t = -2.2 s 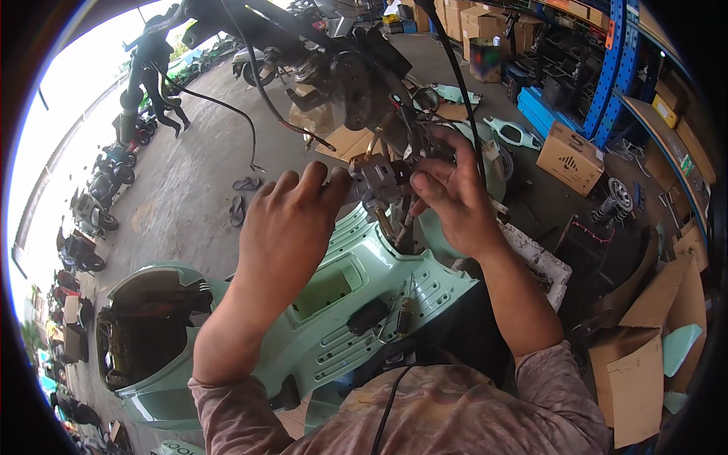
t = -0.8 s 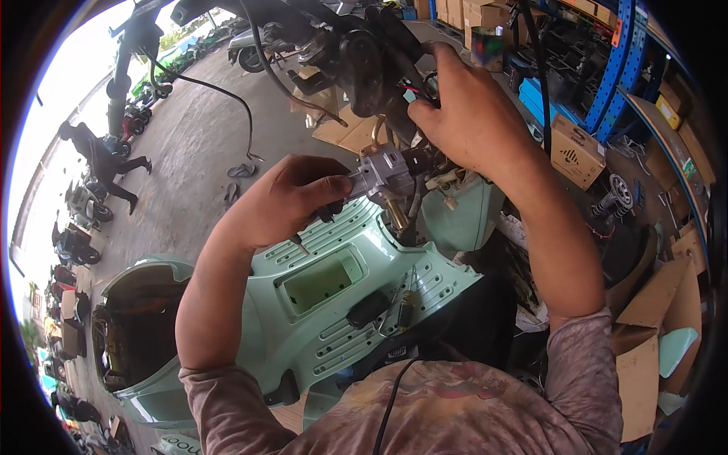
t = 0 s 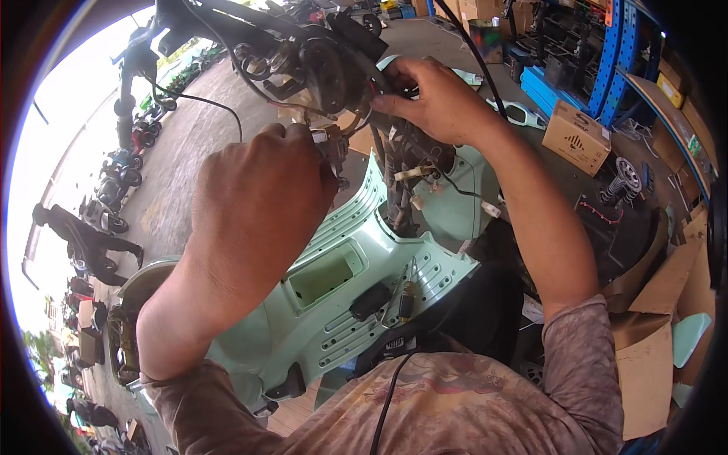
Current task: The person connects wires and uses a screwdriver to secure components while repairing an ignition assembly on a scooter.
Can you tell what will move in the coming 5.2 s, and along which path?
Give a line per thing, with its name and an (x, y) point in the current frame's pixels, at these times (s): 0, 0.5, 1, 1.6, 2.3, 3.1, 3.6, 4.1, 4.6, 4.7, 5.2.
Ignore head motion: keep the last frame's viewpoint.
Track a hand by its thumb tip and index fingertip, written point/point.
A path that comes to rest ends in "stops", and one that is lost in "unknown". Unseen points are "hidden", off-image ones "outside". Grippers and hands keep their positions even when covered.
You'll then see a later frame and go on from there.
silver ignition switch assembly with keys: (330, 148) (340, 156) (327, 156) (339, 143) (334, 159) (348, 171) (384, 160) (380, 132) (391, 115) (396, 116) (402, 116)
left hand: (316, 164)/(290, 166) (295, 152)/(292, 156) (294, 153)/(285, 149) (310, 166)/(308, 137) (351, 200)/(355, 184) (346, 233)/(367, 232) (321, 186)/(342, 172) (315, 118)/(363, 111) (333, 82)/(386, 110) (338, 80)/(390, 112) (362, 89)/(403, 111)
right hand: (377, 105)/(385, 82) (377, 79)/(361, 81) (369, 67)/(370, 69) (408, 83)/(398, 54) (377, 172)/(336, 132) (387, 205)/(319, 152) (381, 172)/(383, 104) (388, 145)/(393, 83) (401, 135)/(400, 77) (404, 135)/(404, 79) (411, 142)/(409, 83)

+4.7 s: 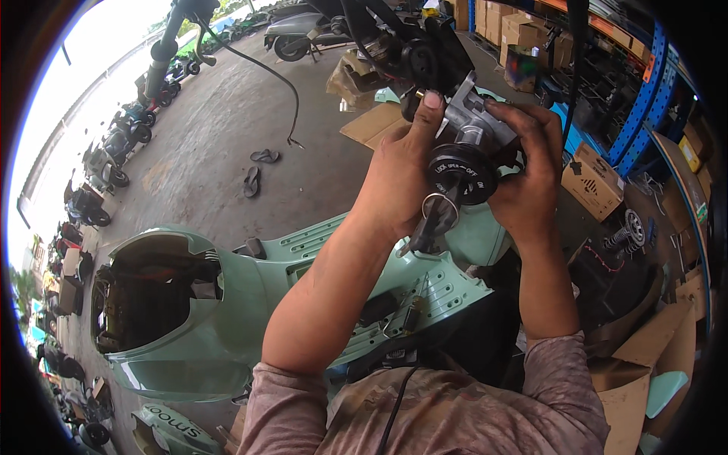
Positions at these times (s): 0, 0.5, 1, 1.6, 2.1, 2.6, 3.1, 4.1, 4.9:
silver ignition switch assembly with keys: (469, 139) (469, 138) (475, 144) (440, 131) (445, 127) (432, 110) (425, 103) (406, 94) (413, 102)
left hand: (427, 86)/(459, 131) (438, 101)/(465, 131) (456, 101)/(449, 105) (382, 131)/(364, 94) (440, 165)/(418, 124) (407, 124)/(383, 96) (401, 122)/(371, 105) (371, 111)/(352, 90) (382, 135)/(357, 109)
right hand: (468, 158)/(488, 105) (471, 166)/(490, 110) (483, 162)/(495, 117) (459, 148)/(469, 90) (458, 161)/(465, 88) (451, 158)/(472, 71) (455, 145)/(452, 52) (465, 118)/(468, 85) (485, 161)/(495, 131)

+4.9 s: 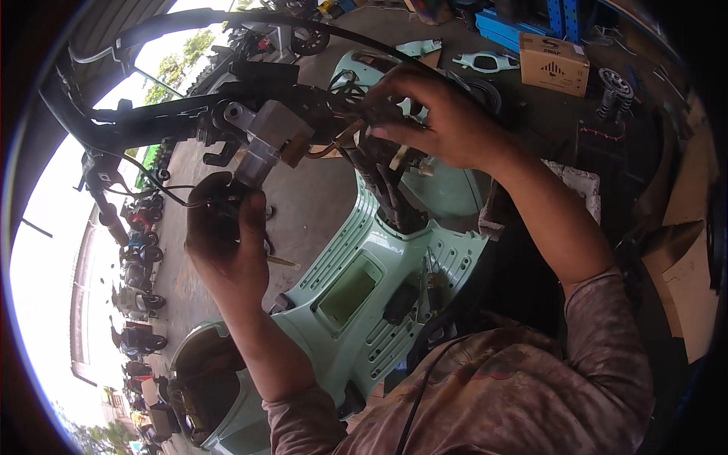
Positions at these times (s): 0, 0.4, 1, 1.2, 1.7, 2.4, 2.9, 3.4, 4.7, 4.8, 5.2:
silver ignition switch assembly with keys: (267, 142) (271, 138) (274, 137) (273, 137) (274, 137) (273, 134) (266, 134) (280, 128) (284, 122) (286, 110) (277, 116)
black wiring harness with connectors: (358, 116) (357, 103) (345, 105) (344, 102) (352, 117) (353, 92) (350, 102) (364, 130) (365, 122) (365, 105) (355, 106)
left hand: (256, 191)/(233, 181) (266, 187)/(237, 179) (268, 183)/(239, 179) (267, 184)/(240, 179) (264, 184)/(242, 179) (267, 183)/(242, 178) (248, 181)/(223, 171) (233, 266)/(218, 245) (340, 124)/(336, 123) (345, 125)/(340, 122) (343, 119)/(335, 114)
right hand: (381, 133)/(372, 98) (380, 101)/(365, 74) (329, 96)/(314, 76) (332, 99)/(319, 78) (330, 102)/(315, 70) (376, 64)/(359, 56) (338, 117)/(330, 96) (342, 108)/(339, 88) (376, 137)/(318, 64) (370, 127)/(336, 78) (351, 105)/(351, 84)

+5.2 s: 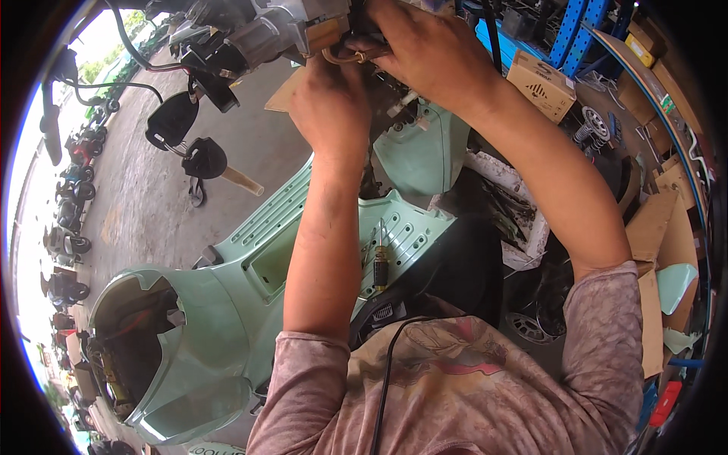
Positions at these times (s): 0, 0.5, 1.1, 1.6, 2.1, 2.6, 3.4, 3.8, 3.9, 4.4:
silver ignition switch assembly with keys: (279, 30) (271, 29) (265, 31) (269, 31) (260, 31) (268, 35) (274, 42) (262, 37) (264, 38) (269, 44)
black wiring harness with connectors: (370, 45) (366, 48) (351, 44) (354, 38) (346, 38) (359, 46) (379, 49) (374, 48) stops
left hand: (346, 57)/(338, 50) (342, 55)/(338, 52) (338, 48)/(329, 47) (332, 49)/(331, 42) (330, 38)/(318, 36) (316, 63)/(300, 60) (358, 54)/(359, 42) (351, 54)/(368, 48) (349, 52)/(367, 47) (339, 61)/(349, 54)
right hand: (371, 41)/(383, 20) (377, 40)/(374, 24) (364, 36)/(370, 19) (364, 30)/(372, 16) (356, 37)/(368, 17) (364, 41)/(371, 20) (379, 45)/(371, 15) (365, 6)/(347, 1) (348, 0)/(338, 4) (333, 21)/(323, 28)

